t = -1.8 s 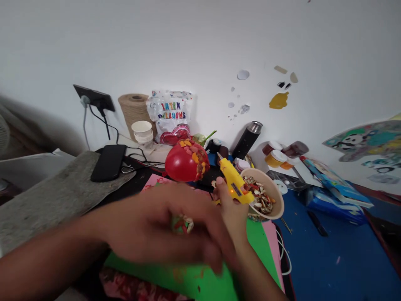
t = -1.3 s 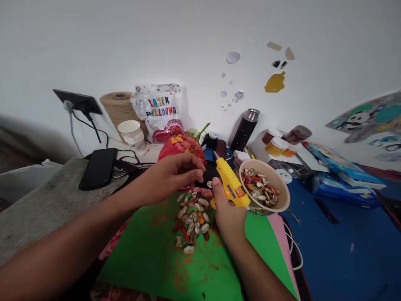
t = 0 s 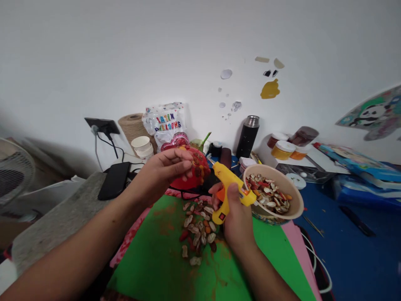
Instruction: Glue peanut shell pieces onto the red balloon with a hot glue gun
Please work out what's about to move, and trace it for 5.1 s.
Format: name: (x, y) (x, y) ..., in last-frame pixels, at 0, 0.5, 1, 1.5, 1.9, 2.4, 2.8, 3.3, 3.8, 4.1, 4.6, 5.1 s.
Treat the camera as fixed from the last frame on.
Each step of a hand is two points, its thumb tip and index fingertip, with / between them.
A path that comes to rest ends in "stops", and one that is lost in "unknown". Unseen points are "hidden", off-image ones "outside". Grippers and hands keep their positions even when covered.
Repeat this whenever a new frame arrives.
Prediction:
yellow hot glue gun: (231, 182) (236, 179) (238, 180) (233, 181) (229, 183) (226, 186) stops
peanut shell piece: hidden hidden hidden (191, 162) (192, 162) (196, 166) (197, 167) (199, 168) (199, 168) (199, 169) (198, 168) (197, 166)
left hand: (195, 165)/(191, 161) (217, 212)/(225, 190) (214, 244)/(234, 220) (193, 161)/(189, 156) (197, 161)/(192, 157) (198, 164)/(194, 160) (201, 166)/(196, 161) (202, 167)/(196, 163) (202, 168)/(195, 164) (201, 168)/(194, 165) (201, 166)/(193, 163) (199, 165)/(194, 160)
right hand: (232, 181)/(210, 194) (242, 173)/(215, 181) (247, 174)/(215, 179) (243, 179)/(212, 190) (233, 181)/(209, 197) (223, 183)/(206, 204) (220, 184)/(206, 205) (220, 183)/(207, 207) (219, 183)/(211, 210) stops

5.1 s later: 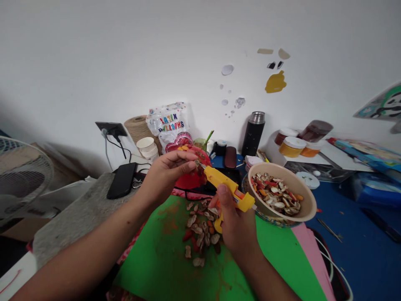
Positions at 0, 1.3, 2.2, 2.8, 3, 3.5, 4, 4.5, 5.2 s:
yellow hot glue gun: (225, 184) (222, 185) (222, 185) (227, 183) (238, 179) (242, 177) (252, 174) (254, 174) (250, 174)
peanut shell piece: (198, 164) (195, 161) (196, 161) (190, 156) (149, 126) (183, 140) hidden hidden hidden
left hand: (200, 163)/(195, 159) (199, 160)/(194, 156) (198, 161)/(193, 156) (190, 154)/(186, 150) (152, 127)/(150, 127) (186, 139)/(179, 135) (212, 162)/(212, 163) (212, 163)/(213, 166) (212, 162)/(209, 167)
right hand: (220, 180)/(214, 209) (217, 181)/(212, 210) (216, 180)/(212, 210) (223, 177)/(215, 206) (236, 171)/(221, 202) (245, 169)/(223, 196) (249, 166)/(231, 191) (251, 164)/(229, 187) (246, 166)/(226, 186)

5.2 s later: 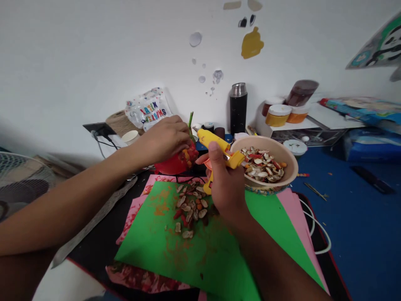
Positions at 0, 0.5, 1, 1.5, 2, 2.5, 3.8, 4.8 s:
yellow hot glue gun: (217, 146) (215, 147) (214, 147) (211, 150) (209, 151) (209, 151) (213, 150) (206, 153)
red balloon with shell pieces: (175, 156) (175, 156) (175, 156) (177, 153) (169, 150) (174, 152) (177, 157) (174, 151)
left hand: (191, 143)/(190, 149) (185, 143)/(189, 148) (182, 142)/(189, 146) (182, 158)/(182, 130) (165, 162)/(157, 128) (166, 164)/(159, 133) (164, 166)/(164, 147) (177, 200)/(181, 202)
right hand: (208, 138)/(197, 162) (206, 139)/(197, 164) (205, 141)/(197, 164) (203, 144)/(195, 165) (202, 143)/(196, 167) (199, 144)/(195, 167) (206, 142)/(199, 166) (196, 147)/(197, 170)

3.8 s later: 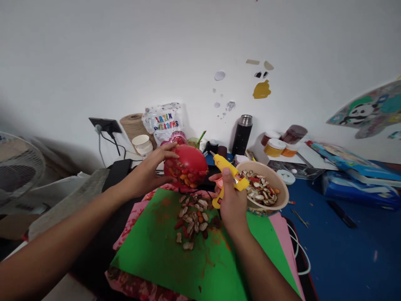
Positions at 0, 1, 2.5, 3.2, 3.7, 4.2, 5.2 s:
yellow hot glue gun: (227, 170) (221, 172) (218, 175) (218, 177) (221, 175) stops
peanut shell piece: hidden hidden (198, 183) (200, 189) (189, 172) (186, 171) (203, 201)
left hand: (175, 175)/(178, 158) (184, 210)/(188, 212) (202, 187)/(191, 185) (203, 194)/(196, 184) (190, 178)/(193, 164) (190, 179)/(187, 168) (203, 207)/(206, 197)
right hand: (226, 163)/(210, 181) (216, 166)/(208, 184) (206, 174)/(203, 184) (200, 176)/(205, 180) (208, 172)/(206, 184) (216, 173)/(204, 187) (224, 169)/(202, 172)

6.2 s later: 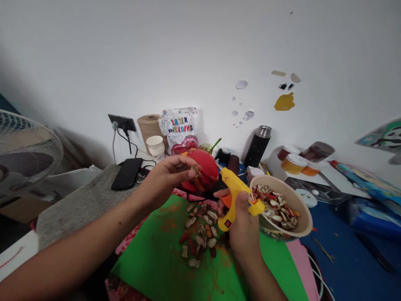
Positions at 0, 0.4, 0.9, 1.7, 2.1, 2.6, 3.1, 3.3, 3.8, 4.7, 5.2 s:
yellow hot glue gun: (236, 189) (235, 190) (227, 194) (227, 195) (226, 195) (226, 195) (225, 195) (225, 194) (225, 195) (225, 195) (222, 196)
right hand: (240, 189)/(215, 198) (241, 190)/(214, 203) (225, 193)/(209, 213) (223, 193)/(212, 217) (222, 193)/(213, 219) (225, 193)/(215, 219) (225, 192)/(214, 218) (222, 193)/(214, 219) (223, 193)/(215, 220) (223, 191)/(215, 220) (219, 192)/(213, 222)

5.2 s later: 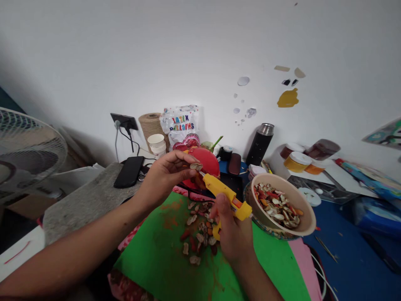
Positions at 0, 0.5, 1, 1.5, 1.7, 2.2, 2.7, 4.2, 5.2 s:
yellow hot glue gun: (223, 194) (223, 194) (225, 192) (230, 189) (235, 188) (238, 187) stops
peanut shell piece: (196, 166) (196, 165) (196, 164) (193, 162) (154, 128) (170, 137) hidden hidden hidden
left hand: (200, 171)/(193, 164) (198, 169)/(191, 163) (198, 168)/(192, 161) (194, 162)/(188, 155) (157, 128)/(147, 125) (171, 137)/(166, 131) (197, 156)/(202, 156) (201, 165)/(206, 172) (204, 158)/(208, 157)
right hand: (220, 190)/(213, 219) (220, 190)/(214, 219) (221, 189)/(215, 216) (230, 186)/(218, 213) (240, 183)/(220, 210) (242, 182)/(222, 207) (239, 180)/(222, 208) (237, 180)/(218, 204) (237, 180)/(218, 201)

